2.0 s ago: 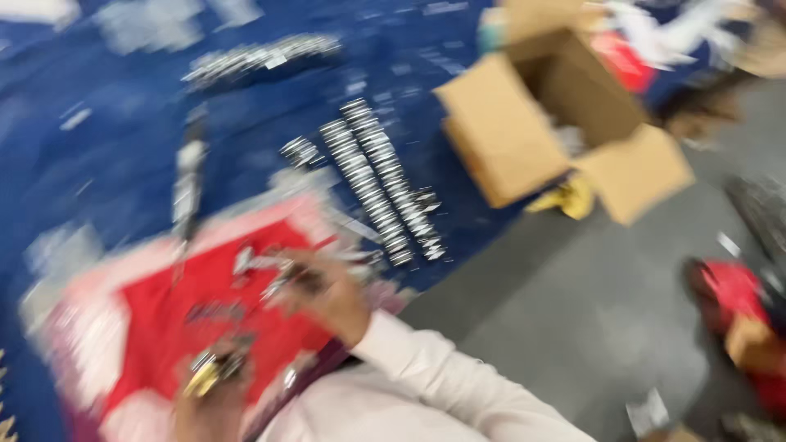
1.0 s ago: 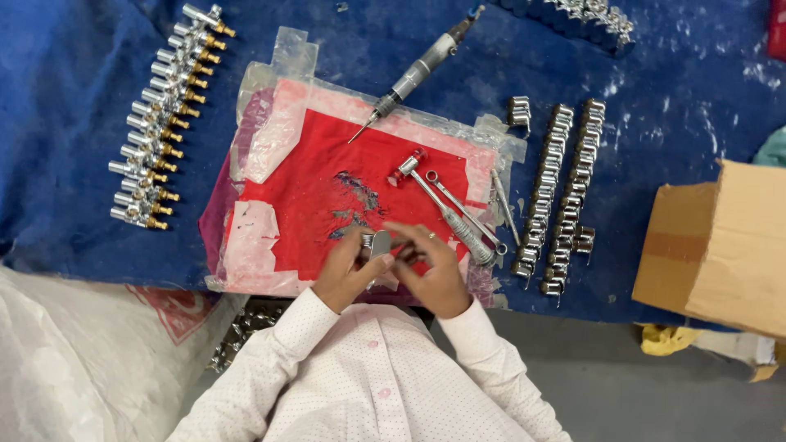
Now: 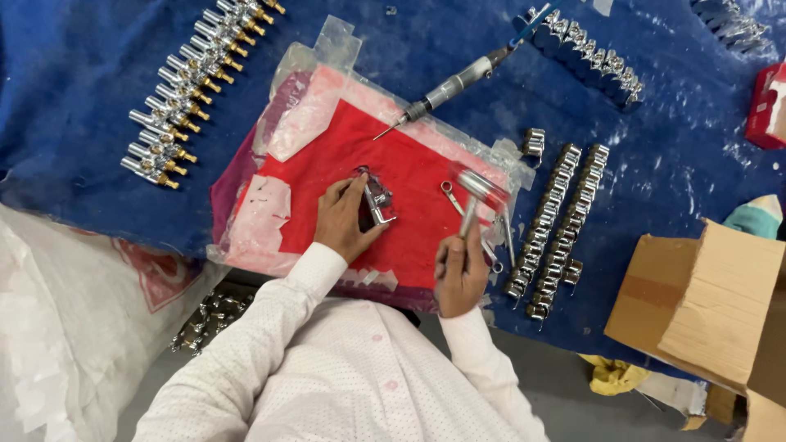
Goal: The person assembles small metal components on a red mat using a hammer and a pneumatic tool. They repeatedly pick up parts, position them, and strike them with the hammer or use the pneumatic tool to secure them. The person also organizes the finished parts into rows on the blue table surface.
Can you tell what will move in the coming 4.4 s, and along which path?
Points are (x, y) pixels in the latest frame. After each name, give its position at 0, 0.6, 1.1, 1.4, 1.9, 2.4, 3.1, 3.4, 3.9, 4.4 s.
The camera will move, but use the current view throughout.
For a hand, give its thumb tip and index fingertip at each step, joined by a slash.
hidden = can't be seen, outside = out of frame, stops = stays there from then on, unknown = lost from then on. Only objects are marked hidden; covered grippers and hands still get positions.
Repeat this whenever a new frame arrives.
small metal hammer with red tips: (467, 226) (422, 217) stops
pneumatic screwdriver with blue hose: (452, 86) (452, 86) (452, 86) (436, 69) (523, 191) (463, 205) (451, 188) (479, 97) (454, 59) (454, 59)
chrome valve body with brass stem: (373, 199) (347, 258) (328, 306) (319, 293) (339, 237) (368, 235) (377, 226) (344, 209) (415, 218) (669, 83)
chrome valve handle: (382, 219) (383, 258) (353, 279) (329, 257) (351, 216) (376, 222) (381, 209) (348, 203) (423, 219) (663, 108)
left hand: (384, 230)/(365, 177) (367, 267)/(361, 230) (351, 276)/(354, 259) (338, 239)/(357, 248) (347, 210)/(368, 230) (369, 214)/(383, 234) (371, 214)/(385, 233) (349, 211)/(348, 209) (377, 229)/(385, 220) (368, 216)/(363, 193)
right hand: (451, 245)/(465, 216) (388, 258)/(393, 236) (412, 166)/(415, 154) (423, 59)/(417, 66) (454, 187)/(454, 193) (411, 186)/(415, 208) (408, 173)/(414, 193) (449, 95)/(441, 110) (412, 209)/(394, 210) (640, 103)/(656, 102)

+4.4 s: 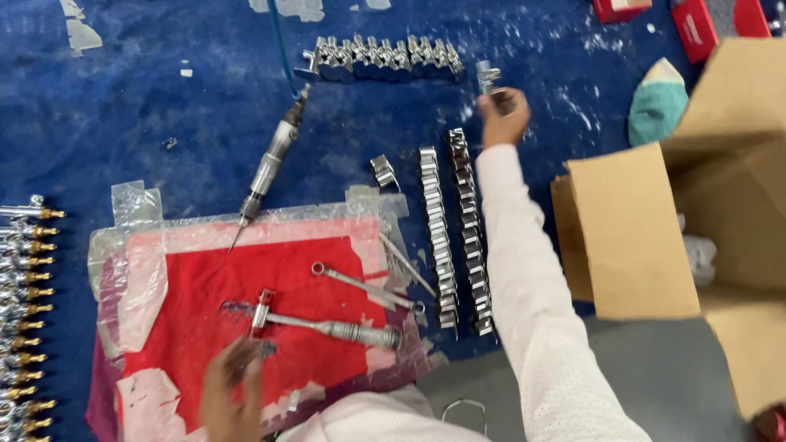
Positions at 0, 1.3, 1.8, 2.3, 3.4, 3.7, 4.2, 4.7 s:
chrome valve body with brass stem: (488, 77) (450, 67) stops
chrome valve handle: (499, 98) (454, 83) stops
chrome valve body with brass stem: hidden outside (228, 374) (255, 398) (235, 376) (236, 377) (210, 386) (228, 415)
chrome valve handle: hidden (178, 408) (215, 390) outside (200, 428) (209, 423) (201, 401) (209, 405)
left hand: (255, 363)/(240, 342) outside (196, 412)/(178, 408) (232, 392)/(250, 402) (187, 382)/(250, 357) (190, 384)/(253, 354) (229, 396)/(219, 377) (193, 384)/(250, 371)
right hand: (480, 96)/(493, 89) (209, 374)/(197, 359) (242, 374)/(242, 348) outside/(209, 428) outside/(182, 405) (214, 439)/(191, 398) (281, 343)/(277, 304) (259, 174)/(263, 177)

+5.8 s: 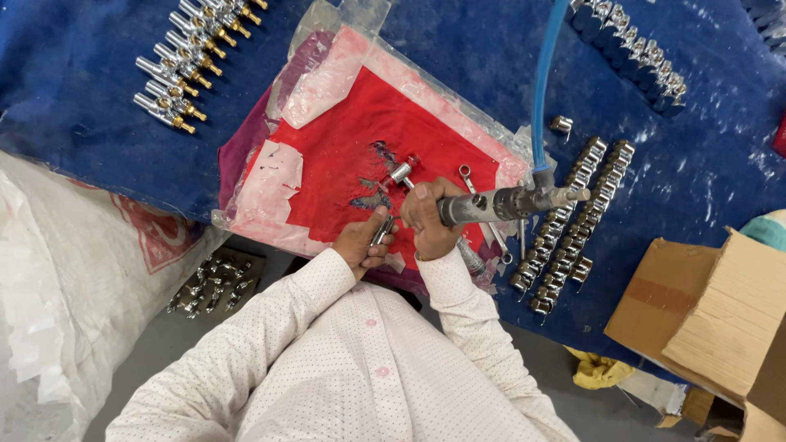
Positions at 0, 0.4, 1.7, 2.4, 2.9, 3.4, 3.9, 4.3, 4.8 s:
pneumatic screwdriver with blue hose: (481, 206) (475, 202) (509, 41) stops
chrome valve body with brass stem: (379, 237) (380, 235) (705, 112) (701, 80) stops
chrome valve handle: (388, 223) (387, 221) (691, 139) (691, 96) stops
chrome valve body with brass stem: (165, 113) (165, 113) (165, 113) (165, 113) (163, 87) (381, 206) (389, 208) (380, 194) (385, 201)
chrome valve handle: (561, 125) (561, 125) (561, 125) (563, 125) (396, 196) (410, 202) (434, 220) (436, 227) (402, 206)
left hand: (382, 208)/(393, 231) (378, 208)/(391, 230) (442, 201)/(443, 177) (363, 175)/(362, 162) (177, 89)/(151, 78) (386, 215)/(380, 193) (388, 202)/(385, 202) (357, 167)/(385, 194) (389, 199)/(407, 188)
right hand: (421, 189)/(427, 209) (423, 177)/(430, 199) (655, 133)/(678, 132) (561, 127)/(570, 130) (406, 195)/(392, 177) (406, 208)/(405, 187) (429, 231)/(444, 190) (425, 244)/(451, 197) (388, 227)/(406, 175)

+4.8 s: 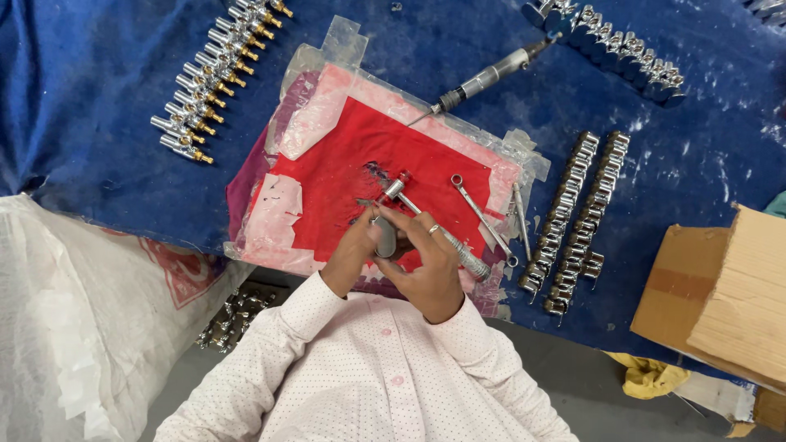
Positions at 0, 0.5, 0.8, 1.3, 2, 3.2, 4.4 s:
small metal hammer with red tips: (436, 228) (430, 230) (463, 195) (450, 216) (440, 190) stops
pneumatic screwdriver with blue hose: (483, 80) (483, 80) (483, 80) (483, 80) (483, 80) (542, 211) (489, 181)
chrome valve body with brass stem: (375, 232) (338, 225) (366, 188) (378, 181) (382, 233) (379, 250) (390, 249)
chrome valve handle: (386, 237) (350, 240) (378, 208) (386, 202) (408, 235) (387, 237) (396, 233)
left hand: (375, 230)/(395, 217) (364, 246)/(339, 214) (381, 221)/(372, 181) (380, 217)/(367, 160) (390, 246)/(388, 216) (380, 221)/(393, 243) (392, 214)/(403, 235)
right hand: (374, 257)/(383, 208) (420, 240)/(433, 219) (458, 222)/(461, 210) (442, 242)/(431, 246) (411, 249)/(417, 224) (475, 205)/(479, 216) (436, 168)/(447, 185)

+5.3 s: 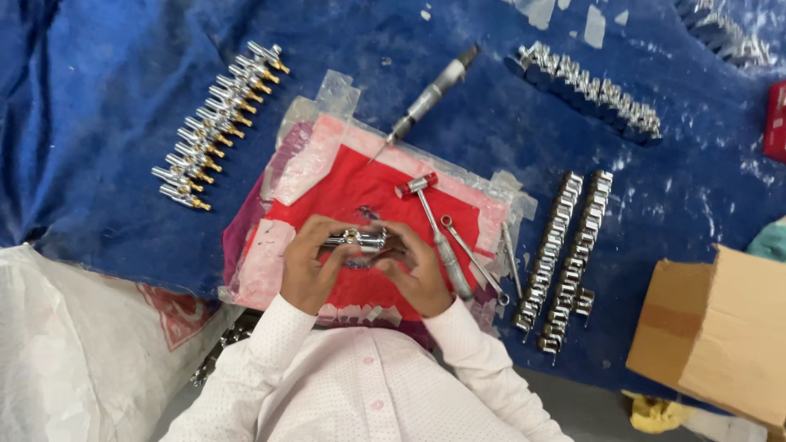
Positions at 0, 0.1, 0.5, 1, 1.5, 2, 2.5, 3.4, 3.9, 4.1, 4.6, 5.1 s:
chrome valve body with brass stem: (345, 238) (364, 250) (405, 248) (432, 267) (654, 153) (647, 141) stops
chrome valve handle: (372, 241) (387, 254) (423, 259) (445, 268) (654, 177) (642, 155) stops
chrome valve body with brass stem: (184, 198) (184, 198) (184, 198) (184, 198) (184, 198) (184, 198) (184, 198) (267, 252) (412, 309) (390, 298) (353, 285) (364, 296)
chrome valve handle: (524, 319) (524, 319) (524, 319) (524, 319) (524, 319) (524, 319) (502, 331) (390, 295) (427, 305) (404, 304) (431, 286) (375, 305)
left hand: (353, 248)/(351, 231) (364, 259)/(369, 242) (402, 267)/(403, 238) (410, 268)/(422, 256) (403, 273)/(400, 249) (368, 273)/(367, 252) (293, 249)/(292, 236) (260, 241)/(275, 245) (415, 315)/(411, 295) (388, 294)/(389, 303) (340, 268)/(364, 286) (359, 279)/(369, 293)
right hand: (381, 256)/(376, 230) (391, 257)/(385, 240) (422, 263)/(421, 247) (445, 266)/(438, 252) (638, 168)/(653, 171) (614, 171)/(623, 165) (503, 338)/(510, 343) (386, 304)/(391, 280) (429, 311)/(431, 288) (408, 322)/(419, 292) (426, 297)/(442, 265) (369, 322)/(384, 284)

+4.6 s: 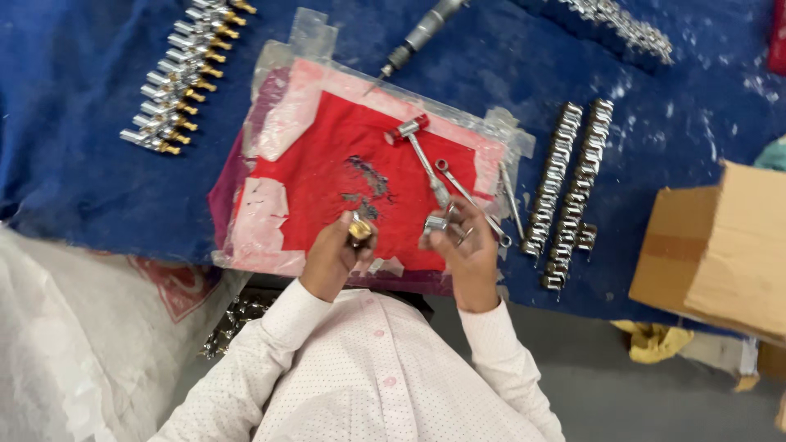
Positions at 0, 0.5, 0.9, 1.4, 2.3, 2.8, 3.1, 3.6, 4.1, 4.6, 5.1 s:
small metal hammer with red tips: (431, 176) (431, 176) (431, 176) (431, 176) (429, 178) (416, 216) (412, 214) (400, 189) stops
pneumatic screwdriver with blue hose: (420, 34) (420, 34) (420, 34) (420, 34) (420, 34) (420, 34) (420, 34) (420, 34) (420, 34) (442, 84) (471, 152)
chrome valve body with brass stem: (359, 228) (371, 236) (375, 240) (367, 226) (369, 188) (371, 183) (370, 179) (366, 224) (351, 249) (356, 236) (359, 225)
chrome valve handle: (438, 223) (385, 244) (389, 245) (402, 247) (383, 202) (381, 200) (380, 196) (396, 225) (362, 247) (369, 203) (370, 203)
left hand: (343, 213)/(369, 231) (364, 221)/(375, 235) (369, 226)/(385, 239) (343, 205)/(376, 227) (381, 215)/(364, 176) (381, 210)/(362, 162) (381, 208)/(360, 162) (379, 239)/(368, 207) (356, 257)/(356, 227) (346, 209)/(369, 218) (353, 198)/(369, 213)
right hand: (435, 235)/(449, 202) (378, 263)/(390, 222) (375, 268)/(387, 219) (379, 267)/(398, 220) (429, 208)/(440, 181) (418, 244)/(418, 206) (414, 235)/(415, 200) (405, 236)/(402, 212) (426, 99)/(404, 109) (422, 130)/(414, 133) (408, 170)/(405, 179)

